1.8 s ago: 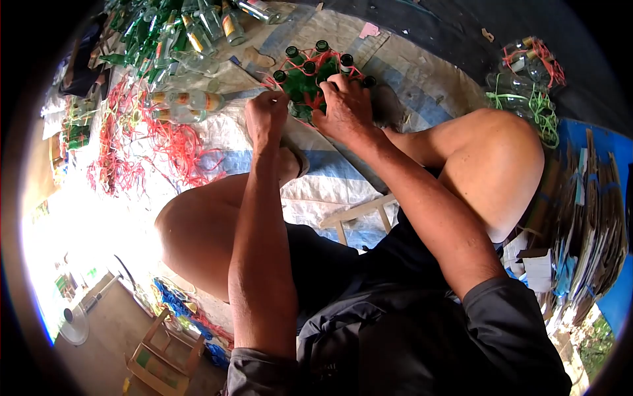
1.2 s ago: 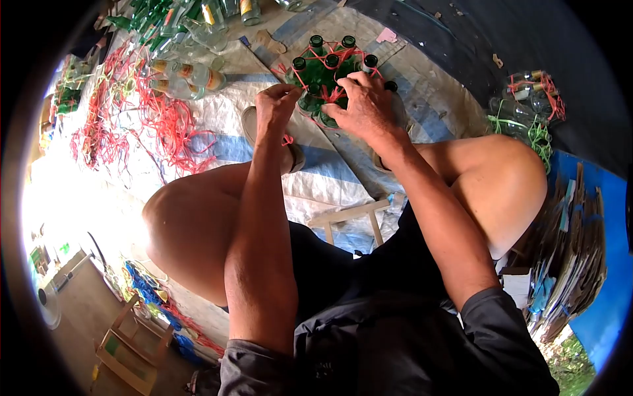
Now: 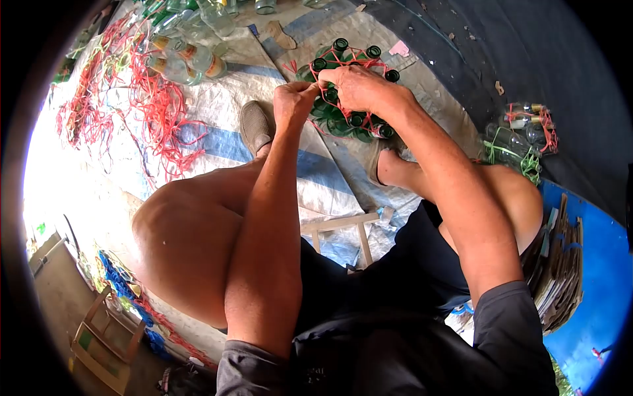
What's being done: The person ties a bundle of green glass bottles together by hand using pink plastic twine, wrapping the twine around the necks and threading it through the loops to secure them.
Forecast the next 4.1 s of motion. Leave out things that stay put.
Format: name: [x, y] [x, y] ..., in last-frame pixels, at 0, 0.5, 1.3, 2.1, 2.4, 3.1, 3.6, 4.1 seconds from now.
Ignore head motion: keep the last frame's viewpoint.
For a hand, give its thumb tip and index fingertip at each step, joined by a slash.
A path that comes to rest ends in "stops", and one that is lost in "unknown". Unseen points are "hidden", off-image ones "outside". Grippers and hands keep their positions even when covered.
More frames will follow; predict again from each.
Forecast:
pink plastic twine: [321, 85] [325, 84] [339, 82] [343, 76] stops
left hand: [320, 85]/[313, 88] [324, 82]/[322, 86] [322, 82]/[321, 90] [324, 81]/[324, 85] [323, 80]/[324, 86] [317, 84]/[324, 89] [317, 75]/[315, 69] [314, 75]/[312, 56]
right hand: [345, 88]/[325, 84] [346, 85]/[339, 84] [366, 67]/[372, 67] [369, 59]/[368, 56] [370, 59]/[369, 58] [369, 52]/[369, 56] [375, 55]/[371, 59] [371, 123]/[387, 110]

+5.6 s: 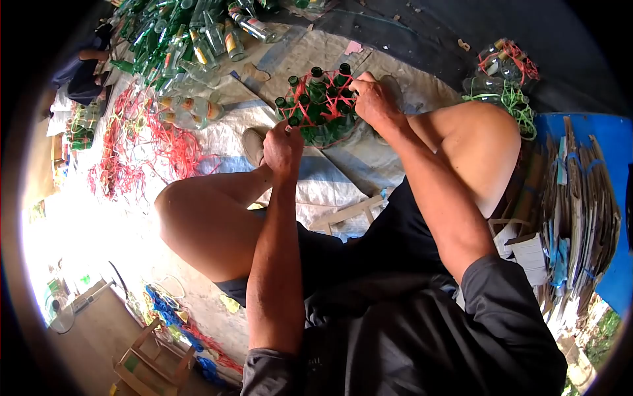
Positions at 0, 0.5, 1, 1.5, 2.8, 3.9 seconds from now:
pink plastic twine: [307, 114] [302, 128] [296, 150] [305, 158] [302, 120] [316, 113]
left hand: [295, 126]/[290, 120] [291, 140]/[294, 143] [297, 156]/[297, 161] [305, 166]/[312, 169] [299, 124]/[300, 120] [305, 119]/[304, 115]
right hand: [360, 92]/[353, 90] [306, 135]/[307, 145] [296, 141]/[294, 147] [295, 141]/[296, 145] [302, 118]/[305, 126] [328, 100]/[328, 104]

